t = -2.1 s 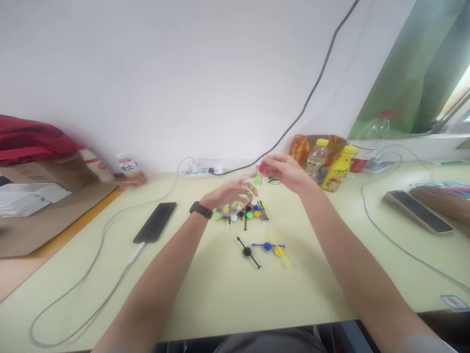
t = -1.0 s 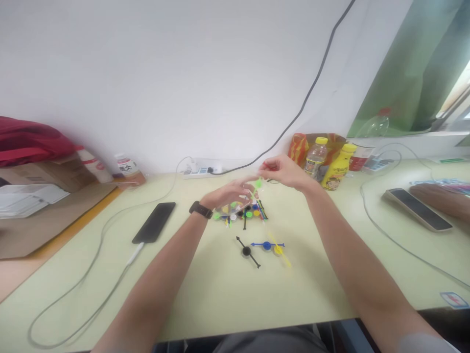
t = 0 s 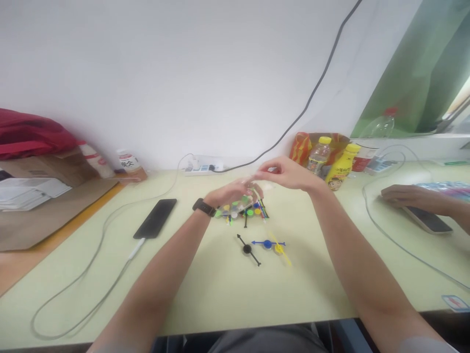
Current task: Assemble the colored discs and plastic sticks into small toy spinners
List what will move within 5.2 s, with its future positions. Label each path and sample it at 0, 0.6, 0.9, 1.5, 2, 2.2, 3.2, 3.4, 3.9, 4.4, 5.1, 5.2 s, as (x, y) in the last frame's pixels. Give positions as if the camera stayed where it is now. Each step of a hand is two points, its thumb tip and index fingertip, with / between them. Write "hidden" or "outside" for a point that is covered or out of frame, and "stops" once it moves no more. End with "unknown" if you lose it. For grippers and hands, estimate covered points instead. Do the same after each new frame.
clear plastic zip bag: (250, 188) (254, 187) (260, 189) (261, 188) (260, 186) (256, 186) (245, 176) (238, 171) (244, 169) (246, 174) (257, 182) (258, 183)
green toy spinner: (249, 190) (253, 198) (254, 201) (253, 200) (252, 198) (253, 197) (239, 184) (235, 178) (236, 175) (241, 181) (249, 188) (249, 189)
red toy spinner: (273, 170) (279, 166) (287, 164) (280, 165) (278, 168) (263, 178) (244, 184) (240, 180) (242, 179) (246, 184) (254, 192) (255, 193)
yellow toy spinner: (279, 248) (279, 248) (279, 248) (279, 248) (279, 248) (279, 248) (279, 248) (279, 248) (278, 249) (269, 234) (273, 167) (270, 170)
left hand: (253, 194)/(268, 183) (251, 175)/(272, 195) (256, 181)/(272, 201) (255, 180)/(268, 201) (255, 178)/(269, 198) (255, 177)/(268, 192) (247, 177)/(251, 175) (241, 170)/(242, 170) (248, 183)/(248, 179) (252, 196)/(253, 184) (259, 203)/(259, 196) (260, 203)/(259, 197)
right hand: (258, 179)/(258, 184) (265, 176)/(270, 179) (277, 150)/(277, 161) (286, 153)/(287, 155) (285, 161)/(285, 162) (272, 172)/(269, 174) (279, 170)/(279, 171) (275, 215)/(276, 210) (275, 254)/(267, 244) (261, 232)/(261, 230) (276, 160)/(276, 162) (274, 164)/(273, 165)

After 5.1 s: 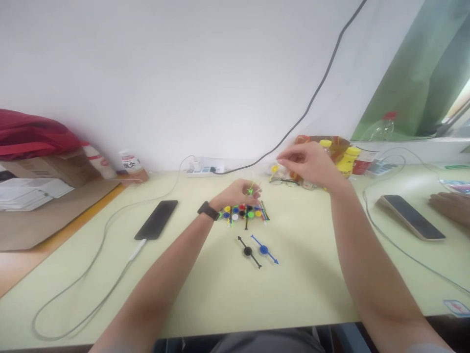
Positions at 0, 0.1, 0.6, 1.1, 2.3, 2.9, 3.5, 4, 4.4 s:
yellow toy spinner: (275, 169) (272, 172) (269, 179) (256, 186) (257, 195) (255, 190) hidden hidden hidden
blue toy spinner: (264, 250) (264, 250) (264, 250) (264, 250) (276, 167) (251, 189) (250, 194) stops
black toy spinner: (248, 252) (248, 252) (248, 252) (248, 252) (248, 252) (248, 252) (238, 251) (248, 251) (244, 248)
left hand: (261, 205)/(260, 198) (262, 205)/(260, 198) (263, 203)/(262, 196) (259, 196)/(258, 187) (257, 205)/(259, 192) (255, 193)/(257, 181) (253, 204)/(257, 190) stops
right hand: (278, 162)/(277, 164) (275, 166)/(274, 167) (274, 172)/(269, 171) (268, 199)/(270, 201) (281, 162)/(280, 161) (275, 164)/(275, 164) (242, 257)/(237, 254) (254, 242)/(241, 244) (253, 243)/(257, 243)

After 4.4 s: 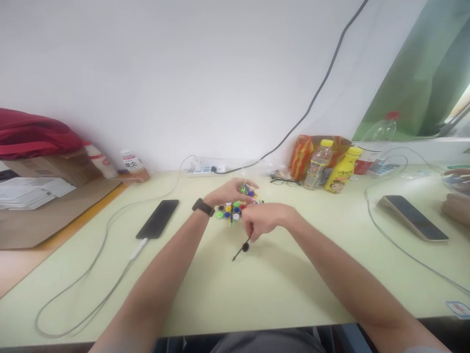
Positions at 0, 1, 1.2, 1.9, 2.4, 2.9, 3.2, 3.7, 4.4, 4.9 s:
clear plastic zip bag: (252, 181) (262, 186) (261, 186) (258, 206) (255, 230) (250, 225) (259, 230) (254, 234) (252, 232) (256, 241)
green toy spinner: (245, 188) (253, 193) (252, 192) (248, 207) (248, 239) (243, 230) (251, 230) (245, 236) (244, 234) (247, 243)
red toy spinner: hidden hidden hidden hidden hidden hidden hidden (249, 245) (252, 250) (254, 254)
yellow toy spinner: hidden hidden hidden (261, 214) (263, 237) (258, 234) (260, 238) (263, 244) (260, 242) (264, 252)
blue toy spinner: (251, 193) (259, 197) (258, 196) (256, 210) (257, 237) (251, 233) (260, 237) (254, 241) (253, 239) (257, 247)
black toy spinner: (245, 247) (279, 172) (276, 174) (266, 207) (269, 232) (263, 230) (270, 236) (266, 236) (265, 234) (268, 243)
left hand: (255, 203)/(259, 190) (264, 207)/(266, 194) (265, 205)/(266, 193) (266, 220)/(266, 210) (257, 225)/(262, 222) (246, 211)/(246, 209) (248, 214)/(248, 213) (244, 212)/(245, 208) (246, 212)/(244, 205) (252, 218)/(252, 218)
right hand: (254, 243)/(258, 243) (279, 170)/(281, 171) (279, 170)/(276, 166) (294, 154)/(290, 157) (270, 209)/(268, 218) (268, 218)/(265, 213) (270, 214)/(271, 213) (272, 211)/(265, 209) (268, 211)/(264, 214) (261, 216)/(258, 220)

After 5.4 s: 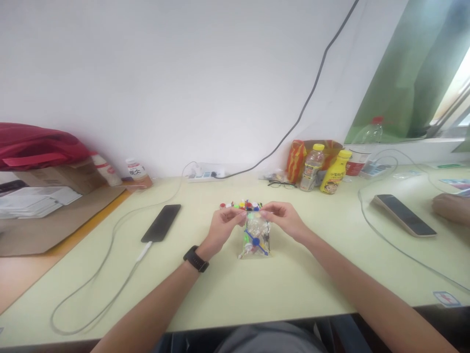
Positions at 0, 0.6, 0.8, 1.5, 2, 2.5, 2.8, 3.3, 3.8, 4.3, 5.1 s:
black toy spinner: (267, 238) (266, 241) (265, 240) (262, 234) (262, 233) (263, 231) (262, 230) (264, 232) (264, 233) (264, 235) (266, 237)

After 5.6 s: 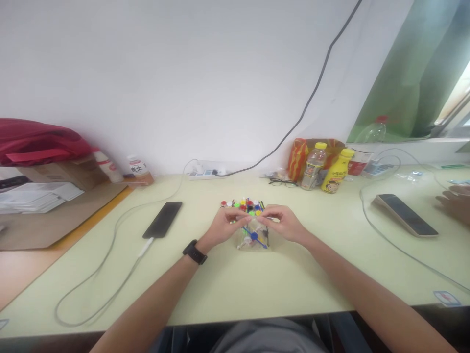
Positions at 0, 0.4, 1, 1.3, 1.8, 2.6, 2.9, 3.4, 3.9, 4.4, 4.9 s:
clear plastic zip bag: (253, 233) (255, 233) (250, 237) (251, 236) (257, 236) (298, 231) (305, 201) (307, 193) (302, 201) (315, 197) (322, 196)
green toy spinner: (245, 233) (247, 232) (242, 236) (242, 235) (247, 235) (291, 235) hidden hidden hidden hidden hidden
blue toy spinner: (254, 236) (255, 236) (250, 239) (251, 238) (256, 238) (300, 233) (304, 202) hidden hidden hidden hidden
black toy spinner: (266, 235) (267, 235) (262, 237) (263, 236) (268, 235) (308, 229) (315, 205) hidden hidden hidden (323, 201)
left hand: (252, 220)/(253, 219) (250, 218)/(250, 222) (251, 220)/(251, 222) (248, 219)/(246, 222) (246, 218)/(241, 223) (259, 236)/(255, 241) (258, 236)/(255, 241) (257, 230)/(255, 240) (257, 231)/(255, 241) (257, 233)/(255, 241) (256, 230)/(252, 238)
right hand: (258, 219)/(258, 223) (260, 217)/(259, 221) (258, 219)/(259, 224) (260, 219)/(264, 224) (264, 218)/(266, 223) (301, 213)/(305, 217) (318, 191)/(318, 194) (309, 194)/(308, 197) (295, 209)/(296, 209) (307, 203)/(301, 201) (282, 208)/(276, 200)

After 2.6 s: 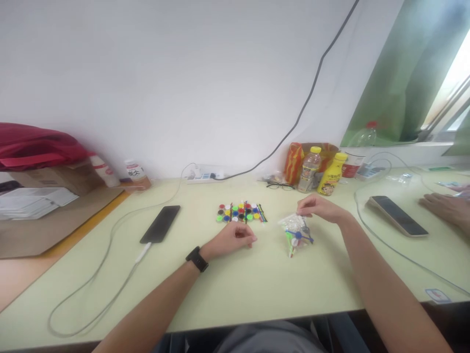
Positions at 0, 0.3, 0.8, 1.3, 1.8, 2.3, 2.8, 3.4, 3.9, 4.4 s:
clear plastic zip bag: (296, 233) (303, 204) (305, 196) (300, 204) (312, 199) (319, 199) stops
blue toy spinner: (298, 235) (302, 205) hidden hidden hidden hidden hidden hidden hidden hidden
black toy spinner: (306, 230) (312, 208) hidden hidden hidden (320, 203) stops
left hand: (258, 239)/(254, 244) (258, 238)/(254, 244) (256, 233)/(254, 243) (256, 234)/(254, 244) (256, 235)/(254, 244) (255, 233)/(251, 241) (253, 228)/(251, 209) (262, 230)/(261, 208) (257, 224)/(262, 220) (260, 228)/(261, 222)
right hand: (299, 216)/(303, 219) (315, 193)/(315, 196) (307, 196)/(305, 199) (294, 211)/(294, 212) (305, 206)/(299, 204) (280, 211)/(274, 203) (256, 219)/(251, 204) (265, 214)/(269, 216) (268, 214)/(270, 216) (269, 211)/(270, 215)

